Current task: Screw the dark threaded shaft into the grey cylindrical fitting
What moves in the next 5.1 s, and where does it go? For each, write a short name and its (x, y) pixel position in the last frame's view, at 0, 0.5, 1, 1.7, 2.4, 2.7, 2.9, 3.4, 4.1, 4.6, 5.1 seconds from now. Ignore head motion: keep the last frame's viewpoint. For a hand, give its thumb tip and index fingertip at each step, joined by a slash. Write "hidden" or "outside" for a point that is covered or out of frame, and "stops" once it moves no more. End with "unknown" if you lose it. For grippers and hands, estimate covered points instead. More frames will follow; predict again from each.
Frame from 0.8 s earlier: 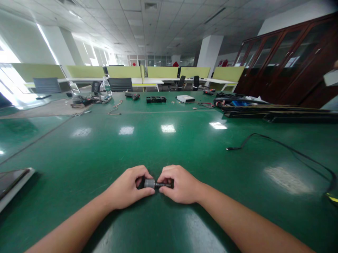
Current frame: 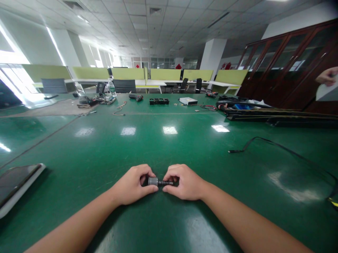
dark coiled spring (threaded shaft): (165, 183) (180, 173) (164, 181) (161, 182) (164, 183) (164, 183) (164, 183) (165, 182) (177, 178) (163, 182) (163, 182)
right hand: (166, 189)/(165, 186) (177, 178)/(177, 178) (170, 185)/(164, 181) (162, 183)/(158, 184) (164, 187)/(161, 185) (166, 186)/(163, 185) (167, 187)/(164, 186) (168, 187)/(167, 185) (175, 182)/(174, 181) (168, 186)/(160, 179) (165, 187)/(162, 185)

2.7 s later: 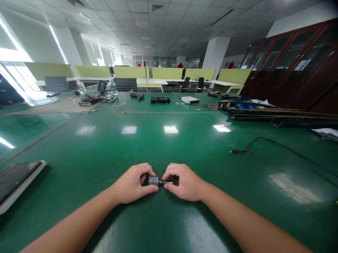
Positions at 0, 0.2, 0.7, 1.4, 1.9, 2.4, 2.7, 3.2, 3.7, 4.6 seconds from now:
dark coiled spring (threaded shaft): (164, 183) (165, 182) (165, 182) (178, 178) (164, 181) (163, 181) (165, 182) (165, 181) (165, 181) (181, 175)
right hand: (166, 186)/(163, 184) (167, 186)/(165, 185) (168, 186)/(168, 184) (175, 182)/(174, 180) (168, 186)/(161, 179) (165, 186)/(163, 184) (165, 188)/(162, 182) (166, 187)/(165, 184) (162, 186)/(159, 181) (177, 180)/(175, 180)

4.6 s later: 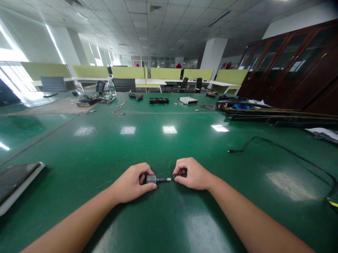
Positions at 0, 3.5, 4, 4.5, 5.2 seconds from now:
dark coiled spring (threaded shaft): (179, 175) (160, 179) (159, 180) (161, 180) (162, 181)
right hand: (176, 180)/(174, 180) (162, 183)/(160, 180) (162, 183)/(160, 180) (162, 186)/(160, 182) (160, 189)/(157, 181)

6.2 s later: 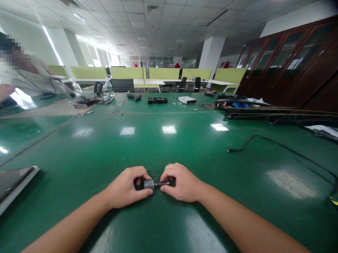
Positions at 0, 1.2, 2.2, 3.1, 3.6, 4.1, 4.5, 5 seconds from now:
dark coiled spring (threaded shaft): (161, 184) (160, 185) (160, 185) (161, 185) (166, 184) (175, 173) (171, 180) (160, 184)
right hand: (162, 190)/(163, 185) (163, 190)/(157, 185) (159, 191)/(155, 185) (161, 192)/(161, 188) (164, 190)/(165, 187) (172, 177)/(173, 176) (168, 184)/(167, 182) (162, 189)/(159, 185)

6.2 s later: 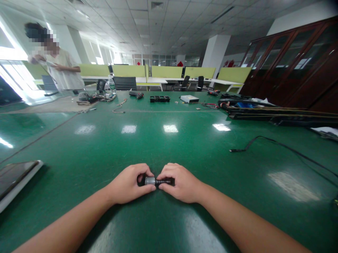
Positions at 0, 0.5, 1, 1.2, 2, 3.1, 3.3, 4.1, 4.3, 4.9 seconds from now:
right hand: (160, 187)/(157, 184) (161, 188)/(159, 185) (164, 188)/(166, 186) (166, 188)/(167, 185) (166, 186)/(159, 178) (161, 188)/(158, 184) (162, 188)/(158, 184) (160, 190)/(156, 184) (158, 189)/(155, 183) (160, 191)/(159, 185)

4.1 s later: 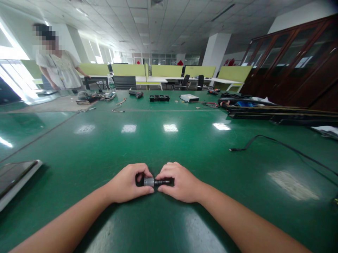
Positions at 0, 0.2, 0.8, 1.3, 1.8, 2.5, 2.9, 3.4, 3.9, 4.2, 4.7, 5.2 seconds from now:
dark coiled spring (threaded shaft): (161, 182) (161, 182) (161, 183) (162, 183) (165, 182) (174, 176) (159, 181) stops
right hand: (160, 189)/(155, 183) (157, 188)/(154, 183) (159, 190)/(159, 184) (161, 189)/(162, 184) (165, 187)/(167, 184) (171, 180)/(173, 179) (166, 186)/(160, 181) (161, 187)/(157, 184) (160, 189)/(157, 184) (160, 189)/(155, 183) (160, 190)/(157, 184) (161, 190)/(159, 185)

